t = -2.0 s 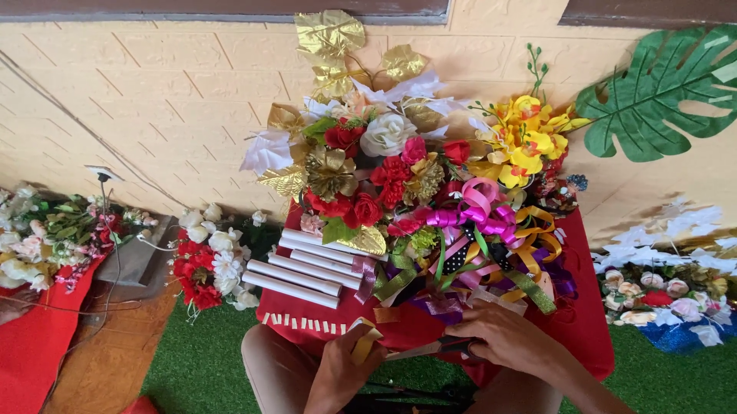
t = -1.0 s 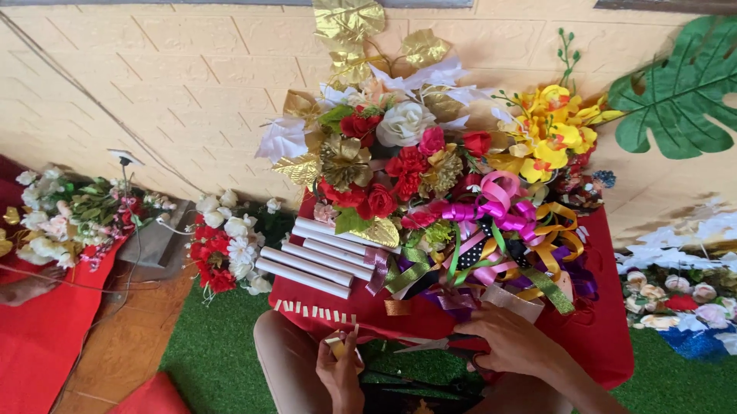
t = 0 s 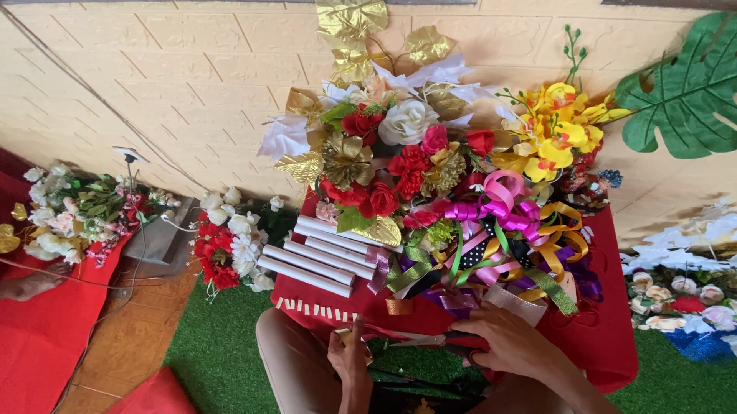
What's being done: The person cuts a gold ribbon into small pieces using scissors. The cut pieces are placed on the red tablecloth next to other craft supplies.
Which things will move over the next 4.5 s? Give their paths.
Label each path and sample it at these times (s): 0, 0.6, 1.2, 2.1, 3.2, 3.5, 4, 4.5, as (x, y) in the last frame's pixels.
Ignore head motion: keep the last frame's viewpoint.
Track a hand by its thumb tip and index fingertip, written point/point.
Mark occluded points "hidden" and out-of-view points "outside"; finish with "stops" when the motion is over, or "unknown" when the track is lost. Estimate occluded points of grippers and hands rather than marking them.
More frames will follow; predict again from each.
black-handled scissors: (442, 339) (445, 338) (419, 323) (449, 319) (467, 343) (468, 343) (469, 353) (463, 360)
roll of gold ribbon tape: (347, 338) (366, 368) (430, 376) (424, 370) (420, 354) (420, 354) (380, 334) (391, 335)
small cut ribbon piece: hidden hidden hidden hidden hidden (421, 327) (419, 347) (399, 336)
left hand: (359, 317)/(355, 330) (355, 328)/(364, 338) (432, 359)/(440, 340) (434, 345)/(446, 358) (423, 331)/(440, 340) (422, 332)/(439, 340) (404, 341)/(400, 329) (414, 352)/(409, 343)
right hand: (470, 360)/(448, 327) (467, 366)/(451, 331) (430, 344)/(422, 322) (456, 359)/(450, 331) (487, 370)/(470, 357) (487, 367)/(467, 356) (505, 362)/(477, 347) (493, 369)/(463, 361)

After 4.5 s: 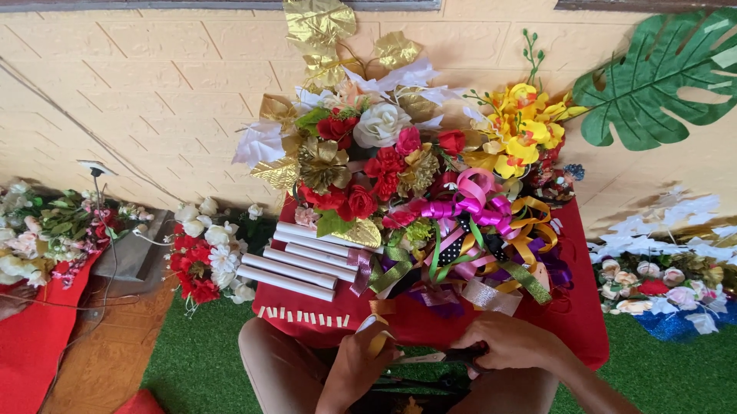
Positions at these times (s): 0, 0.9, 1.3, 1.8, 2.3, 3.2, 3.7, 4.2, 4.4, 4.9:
black-handled scissors: (446, 355) (441, 362) (440, 357) (402, 328) (402, 332) (446, 352) (446, 349) (446, 348) (447, 348) (444, 362)
roll of gold ribbon tape: (374, 336) (332, 338) (334, 344) (408, 380) (408, 374) (398, 365) (400, 365) (400, 365) (399, 367) (364, 341)
small cut ribbon piece: (382, 336) (352, 324) stops
small cut ribbon piece: hidden hidden hidden hidden hidden hidden hidden hidden (400, 335) (398, 362)
left hand: (398, 351)/(393, 343) (349, 322)/(344, 327) (350, 329)/(346, 339) (411, 348)/(425, 346) (415, 359)/(427, 341) (404, 341)/(420, 344) (406, 340)/(420, 347) (404, 340)/(419, 345) (404, 338)/(420, 349) (393, 358)/(388, 345)
right hand: (474, 361)/(446, 356) (472, 370)/(449, 355) (470, 369)/(447, 352) (415, 354)/(406, 327) (408, 356)/(402, 343) (467, 384)/(455, 373) (467, 378)/(453, 366) (465, 375)/(453, 368) (464, 373)/(453, 366) (478, 371)/(455, 355)

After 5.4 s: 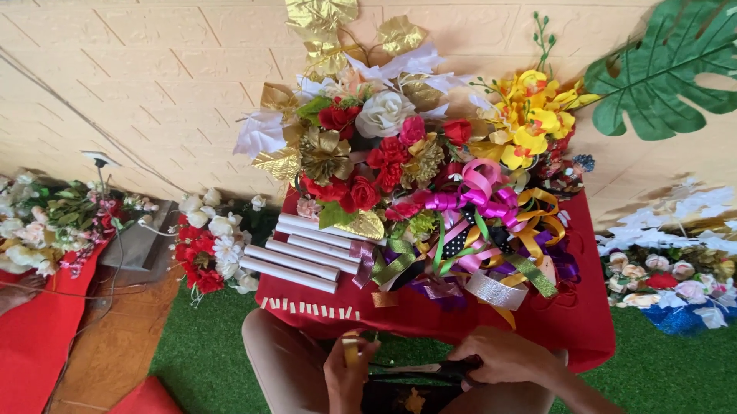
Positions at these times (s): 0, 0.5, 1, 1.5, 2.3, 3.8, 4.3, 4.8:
black-handled scissors: (440, 369) (441, 370) (440, 368) (454, 345) (460, 345) (460, 349) (455, 342) (450, 352)
roll of gold ribbon tape: (351, 348) (344, 337) (345, 331) (397, 364) (408, 361) (396, 376) (371, 332) (376, 340)
small cut ribbon piece: (387, 340) (375, 328) (364, 318) stops
left hand: (375, 343)/(366, 345) (363, 320)/(355, 331) (364, 315)/(358, 324) (397, 339)/(409, 336) (412, 332)/(428, 341) (407, 349)/(419, 366) (395, 340)/(389, 333) (399, 351)/(390, 346)
right hand: (471, 374)/(448, 361) (460, 388)/(443, 375) (461, 386)/(445, 368) (467, 378)/(462, 364) (483, 374)/(466, 360) (479, 366)/(456, 353) (487, 352)/(466, 336) (482, 364)/(459, 343)

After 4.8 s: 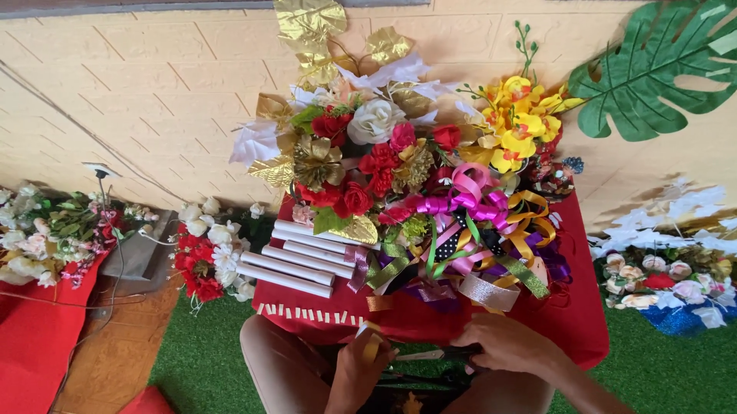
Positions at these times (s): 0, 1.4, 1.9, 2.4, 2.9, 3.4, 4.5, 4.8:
black-handled scissors: (443, 353) (446, 366) (445, 365) (444, 366) (430, 329) (402, 317) (448, 334) (451, 343)
roll of gold ribbon tape: (370, 343) (349, 333) (348, 330) (346, 330) (394, 369) (406, 364) (396, 346) (399, 347)
left hand: (393, 353)/(384, 348) (372, 328)/(362, 331) (368, 324)/(361, 329) (367, 320)/(358, 329) (392, 364)/(406, 347) (411, 356)/(421, 339) (403, 326)/(410, 341) (404, 327)/(415, 337)
right hand: (475, 364)/(452, 343) (471, 383)/(454, 356) (469, 384)/(452, 359) (468, 385)/(452, 360) (433, 361)/(430, 328) (404, 338)/(400, 327) (466, 373)/(455, 352) (467, 376)/(463, 373)

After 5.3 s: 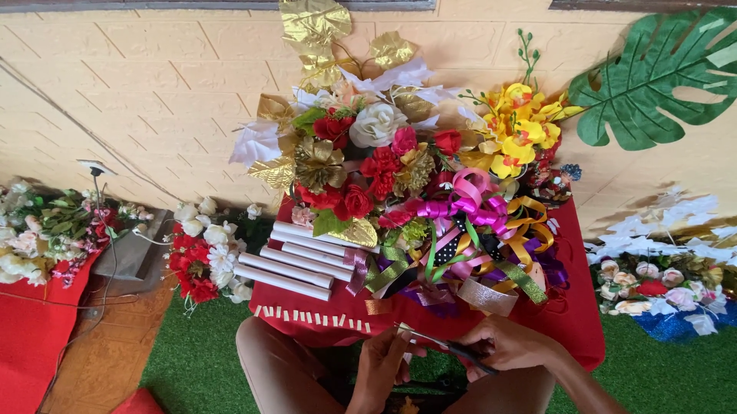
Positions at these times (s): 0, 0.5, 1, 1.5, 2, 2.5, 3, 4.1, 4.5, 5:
black-handled scissors: (448, 345) (447, 344) (446, 345) (447, 347) (456, 331) (447, 350) (433, 351) (371, 308) (366, 306) (379, 296)
roll of gold ribbon tape: (402, 352) (403, 350) (402, 349) (403, 349) (388, 354) (374, 330) (351, 341) (353, 348) (346, 360) (366, 374)
small cut ribbon piece: hidden hidden (405, 325) (405, 327) (412, 314) (402, 348) (378, 339) (374, 329) stops
left hand: (407, 330)/(413, 347) (406, 329)/(421, 346) (406, 328)/(414, 346) (405, 331)/(419, 340) (387, 344)/(399, 356) (399, 346)/(393, 334) (372, 339)/(368, 337) (372, 336)/(365, 340) (361, 349)/(360, 351) (373, 361)/(379, 356)
right hand: (463, 381)/(459, 370) (465, 380)/(458, 369) (462, 380)/(452, 367) (462, 376)/(446, 360) (467, 359)/(447, 335) (475, 362)/(447, 341) (450, 380)/(443, 349) (373, 332)/(371, 312) (376, 325)/(370, 304) (382, 319)/(383, 302)

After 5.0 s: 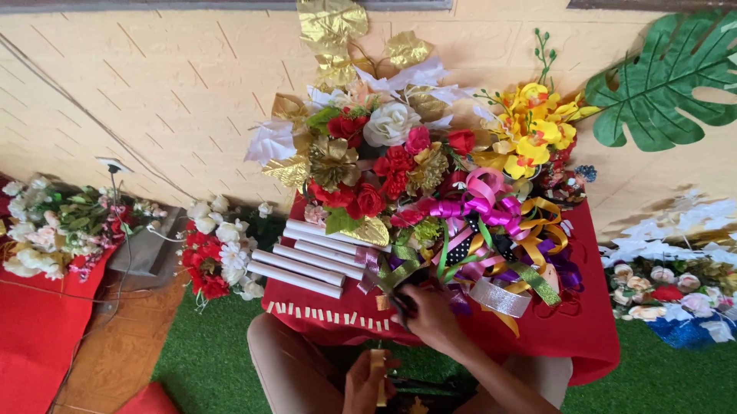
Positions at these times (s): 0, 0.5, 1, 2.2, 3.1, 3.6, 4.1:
black-handled scissors: (391, 294) (409, 316) (412, 318) (454, 347) (453, 346) (453, 348) (444, 359)
roll of gold ribbon tape: (378, 373) (409, 368) (415, 363) (408, 352) (408, 351) (372, 334) (365, 334)
small cut ribbon piece: hidden hidden hidden hidden (408, 328) (405, 345) (395, 333)
left hand: (384, 359)/(390, 355) (414, 349)/(423, 340) (423, 356)/(425, 338) (409, 331)/(425, 339) (411, 331)/(426, 340) (395, 333)/(393, 329) (391, 332)/(383, 335)
right hand: (394, 318)/(395, 301) (406, 341)/(405, 325) (411, 345)/(411, 334) (468, 380)/(452, 361) (465, 377)/(450, 359) (478, 361)/(459, 344) (470, 385)/(450, 347)

